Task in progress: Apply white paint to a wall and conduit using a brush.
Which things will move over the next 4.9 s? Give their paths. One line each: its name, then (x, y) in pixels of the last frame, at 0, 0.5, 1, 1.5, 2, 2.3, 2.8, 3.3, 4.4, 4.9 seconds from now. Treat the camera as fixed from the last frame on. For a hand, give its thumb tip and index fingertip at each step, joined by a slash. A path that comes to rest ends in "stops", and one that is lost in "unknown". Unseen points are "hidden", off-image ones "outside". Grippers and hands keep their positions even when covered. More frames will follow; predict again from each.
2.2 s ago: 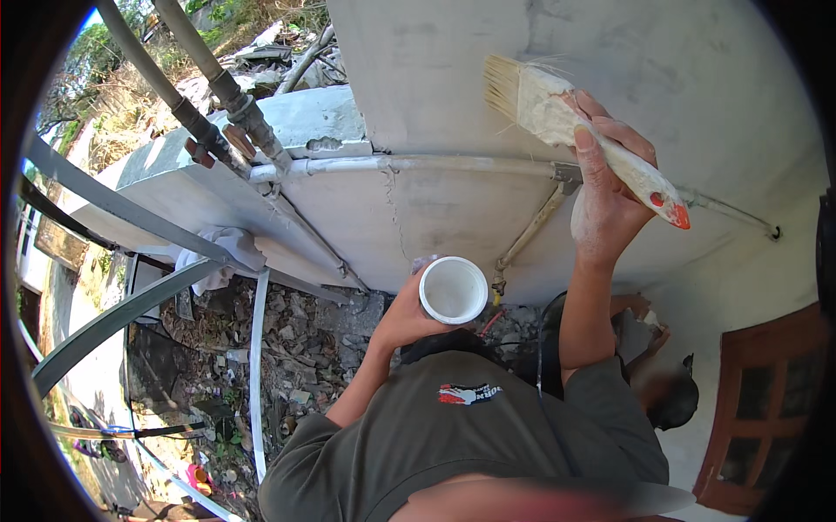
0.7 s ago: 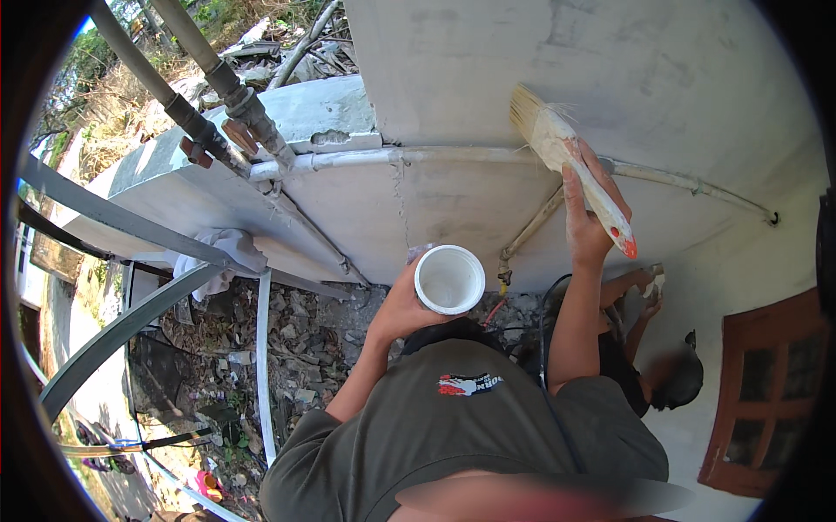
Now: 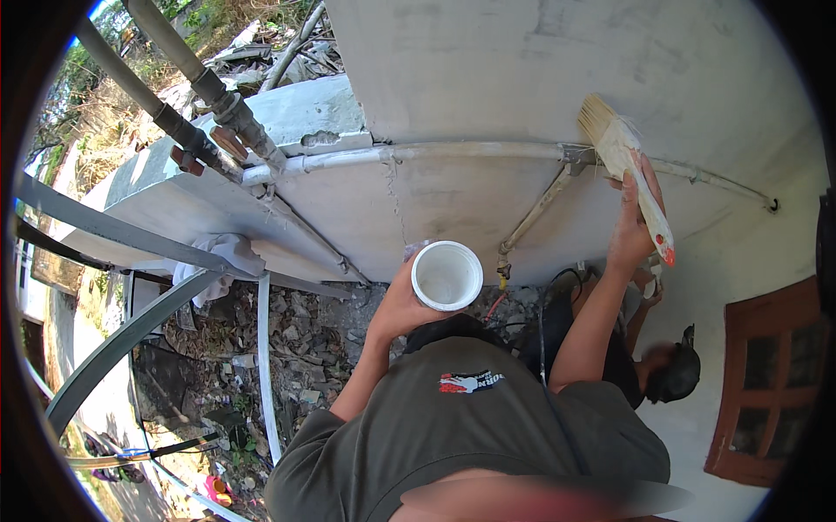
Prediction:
white paintbrush with orange tip: (630, 167) (676, 183) (630, 170) (578, 162) (533, 160) (608, 164) (670, 180) (607, 162) (677, 176) (611, 162)
white plastic paint cup: (447, 275) (447, 276) (445, 276) (440, 276) (437, 279) (438, 277) stops
left hand: (460, 311)/(446, 251) (461, 313)/(446, 253) (457, 309)/(441, 252) (457, 312)/(439, 253) (452, 314)/(433, 255) (452, 312)/(436, 254) (451, 309)/(435, 251) (444, 310)/(424, 251) stops
right hand: (632, 176)/(643, 157) (672, 189)/(683, 176) (624, 172)/(637, 156) (571, 167)/(585, 143) (529, 175)/(539, 149) (612, 174)/(623, 155) (667, 185)/(679, 177) (599, 164)/(618, 149) (671, 178)/(684, 165) (602, 164)/(619, 148)

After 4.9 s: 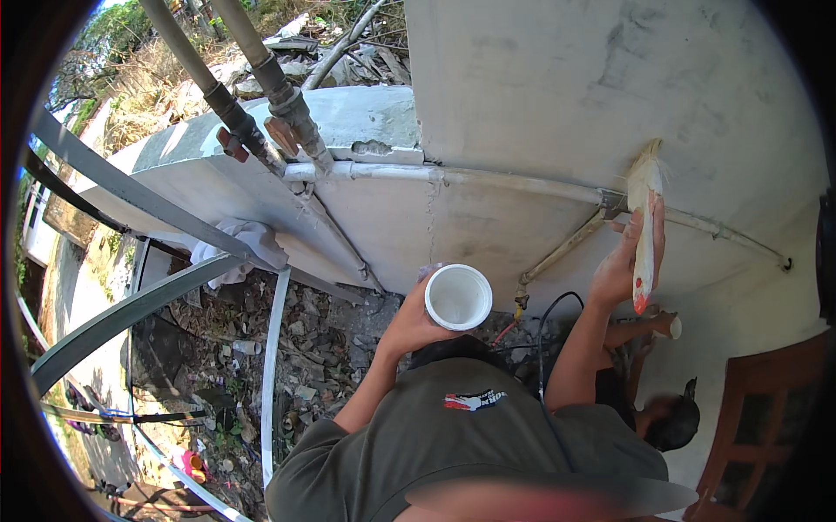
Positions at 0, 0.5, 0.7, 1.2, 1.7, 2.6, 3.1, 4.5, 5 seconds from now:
white paintbrush with orange tip: (645, 214) (585, 206) (643, 213) (685, 230) (648, 222) (600, 209) (582, 204) (643, 224) (607, 215)
right hand: (637, 215)/(654, 201) (587, 221)/(597, 198) (639, 228)/(651, 207) (680, 234)/(694, 222) (640, 226)/(659, 207) (595, 223)/(610, 197) (579, 219)/(590, 195) (637, 229)/(652, 214) (602, 226)/(621, 205)

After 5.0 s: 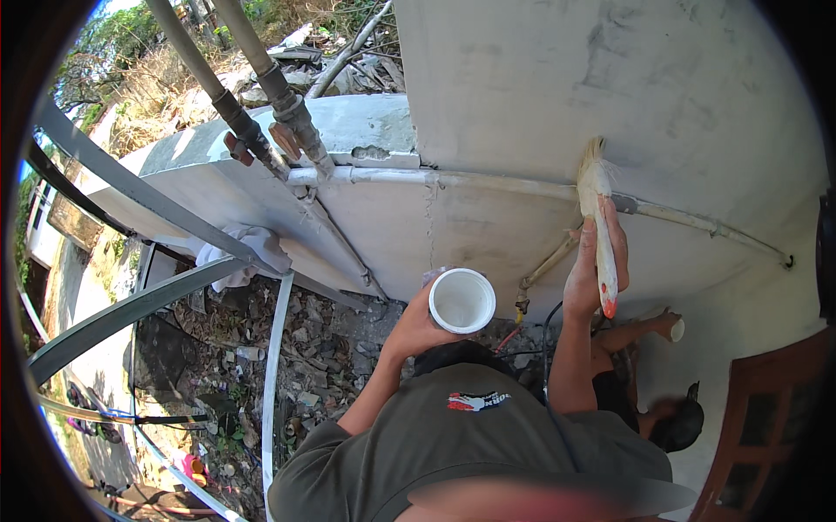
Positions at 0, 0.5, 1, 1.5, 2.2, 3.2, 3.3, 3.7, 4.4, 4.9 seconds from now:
white paintbrush with orange tip: (598, 213) (585, 204) (647, 221) (653, 224) (579, 210) (687, 231) (696, 226) (662, 213) (599, 196) (636, 205)
right hand: (593, 224)/(612, 203) (582, 218)/(594, 199) (646, 228)/(658, 213) (646, 232)/(658, 220) (582, 225)/(595, 201) (681, 237)/(691, 229) (692, 232)/(703, 225) (659, 217)/(670, 203) (606, 217)/(617, 191) (640, 216)/(652, 198)

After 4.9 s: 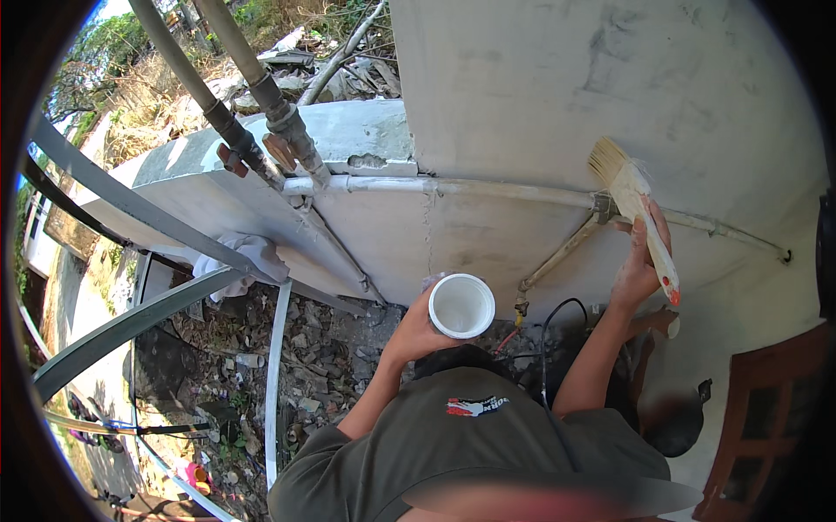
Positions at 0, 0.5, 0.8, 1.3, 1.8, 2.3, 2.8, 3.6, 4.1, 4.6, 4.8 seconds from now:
white paintbrush with orange tip: (637, 209) (691, 233) (661, 221) (613, 215) (585, 203) (648, 217) (651, 218) (623, 219) (699, 221) (619, 203) (632, 200)
white plastic paint cup: (461, 305) (456, 307) (452, 308) (454, 308) (451, 309) (453, 307) (447, 308) (465, 292) (479, 193) (509, 172) (513, 176)
right hand: (641, 221)/(653, 202) (683, 235)/(696, 225) (657, 224)/(670, 211) (607, 223)/(622, 204) (586, 220)/(596, 199) (651, 228)/(662, 213) (643, 224)/(655, 212) (619, 232)/(628, 215) (697, 229)/(706, 217) (624, 219)/(632, 198) (633, 216)/(642, 197)

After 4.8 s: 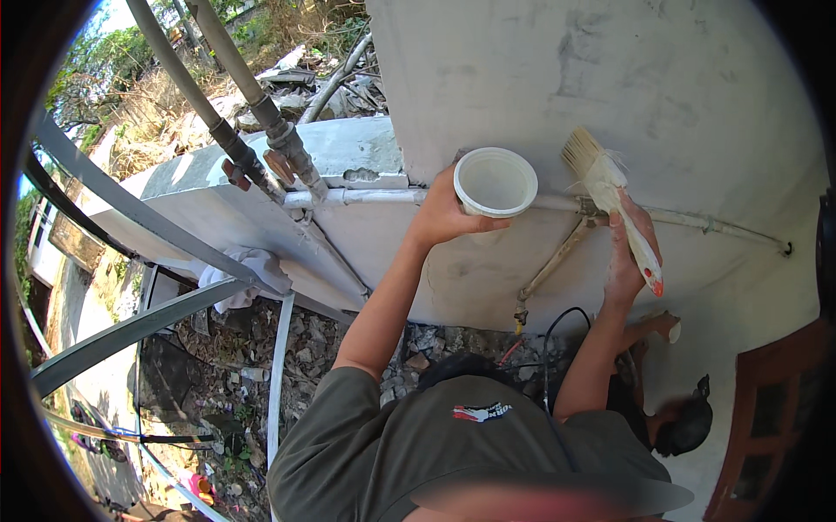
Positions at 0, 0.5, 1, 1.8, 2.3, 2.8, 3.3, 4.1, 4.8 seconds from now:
white paintbrush with orange tip: (614, 200) (702, 229) (629, 179) (775, 160) (701, 76) (695, 76) (733, 128) (573, 105) (725, 165)
right hand: (616, 215)/(624, 196) (697, 232)/(705, 221) (637, 190)/(644, 168) (771, 150)/(773, 142) (692, 63)/(698, 48) (708, 79)/(707, 61) (732, 122)/(737, 110) (582, 119)/(576, 96) (733, 170)/(737, 155)

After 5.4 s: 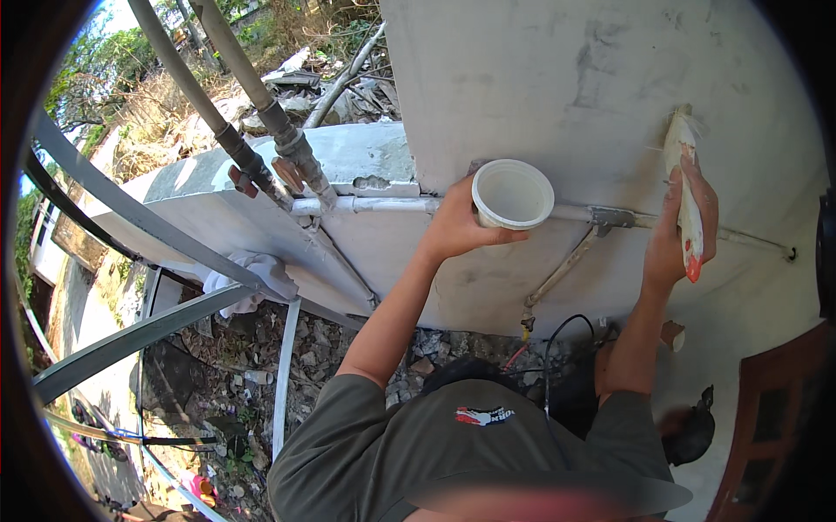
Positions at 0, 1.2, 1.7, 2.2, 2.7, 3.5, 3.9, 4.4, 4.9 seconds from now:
white paintbrush with orange tip: (684, 179) (730, 200) (671, 188) (600, 177) (745, 229) (629, 214) (742, 224) (726, 165) (657, 115)
right hand: (676, 178)/(686, 164) (730, 205)/(738, 192) (665, 189)/(677, 177) (601, 196)/(607, 182) (747, 234)/(751, 225) (633, 228)/(638, 213) (748, 230)/(751, 217) (718, 155)/(724, 146) (670, 123)/(671, 106)

